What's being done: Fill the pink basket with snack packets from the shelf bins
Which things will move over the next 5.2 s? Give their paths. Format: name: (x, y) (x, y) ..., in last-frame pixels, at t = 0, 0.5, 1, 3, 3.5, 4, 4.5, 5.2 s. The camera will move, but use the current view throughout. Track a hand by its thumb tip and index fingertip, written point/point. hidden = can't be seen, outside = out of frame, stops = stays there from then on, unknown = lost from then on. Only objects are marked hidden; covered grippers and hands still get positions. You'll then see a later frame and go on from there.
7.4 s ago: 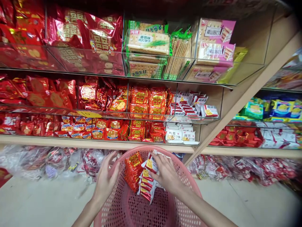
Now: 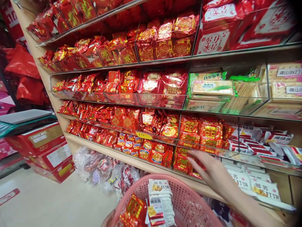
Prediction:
pink plastic basket: hidden hidden (171, 224) outside outside outside outside outside
dark red and gold snack packet: hidden (146, 119) (147, 119) hidden outside outside outside outside
right hand: (189, 161)/(186, 154) (148, 114)/(147, 115) (148, 113)/(146, 112) unknown

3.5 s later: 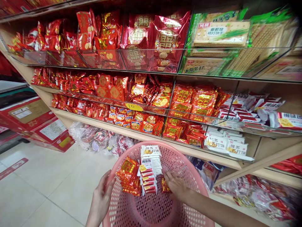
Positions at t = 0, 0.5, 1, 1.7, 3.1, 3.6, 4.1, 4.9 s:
pink plastic basket: (158, 192) (157, 192) (158, 191) (157, 190) hidden hidden (157, 178) (161, 190)
dark red and gold snack packet: hidden hidden hidden hidden hidden (152, 93) (158, 94) (171, 150)
right hand: (175, 194)/(163, 174) (175, 193)/(167, 179) (174, 186)/(165, 178) (173, 185)/(163, 175) (150, 88)/(154, 90) (154, 84)/(154, 87) (167, 82)/(169, 91) (179, 143)/(178, 149)

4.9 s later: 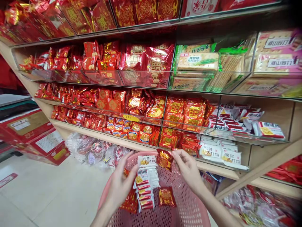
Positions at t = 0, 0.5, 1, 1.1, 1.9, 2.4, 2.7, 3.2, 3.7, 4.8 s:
pink plastic basket: (155, 199) (155, 199) (155, 205) (154, 203) (151, 192) (151, 189) (151, 189) (154, 183) (153, 181) (152, 180)
dark red and gold snack packet: (165, 160) (168, 170) (178, 198) (176, 198) (175, 199) (176, 200) (163, 192) stops
left hand: (137, 168)/(133, 154) (172, 176)/(160, 153) (172, 200)/(179, 178) (171, 199)/(178, 179) (172, 202)/(176, 181) (178, 209)/(178, 185) (129, 166)/(132, 160) (118, 177)/(120, 172) stops
right hand: (173, 152)/(173, 158) (176, 168)/(174, 174) (198, 182)/(195, 181) (198, 182)/(195, 181) (193, 182)/(192, 181) (178, 153)/(176, 149) (153, 112)/(150, 110) (133, 99)/(136, 93) (141, 94)/(139, 96) (144, 94)/(143, 96)

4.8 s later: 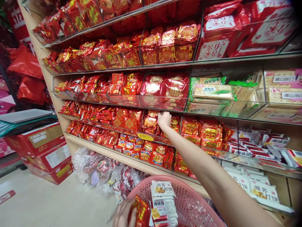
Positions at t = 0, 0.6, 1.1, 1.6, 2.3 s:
dark red and gold snack packet: hidden (155, 114) (157, 115) (162, 117) outside
left hand: (134, 205)/(135, 198) (159, 129)/(155, 120) (159, 127)/(155, 121) stops
right hand: (160, 114)/(158, 115) (160, 112)/(158, 115) (162, 113)/(158, 115) (167, 116)/(166, 117) outside

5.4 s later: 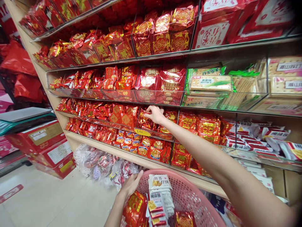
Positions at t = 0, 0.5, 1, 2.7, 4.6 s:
dark red and gold snack packet: (146, 116) (164, 127) (191, 223) (183, 224) (189, 223)
right hand: (144, 115)/(147, 113) (163, 130)/(165, 125) (189, 222)/(190, 211) outside/(177, 204) (174, 192)/(174, 176)

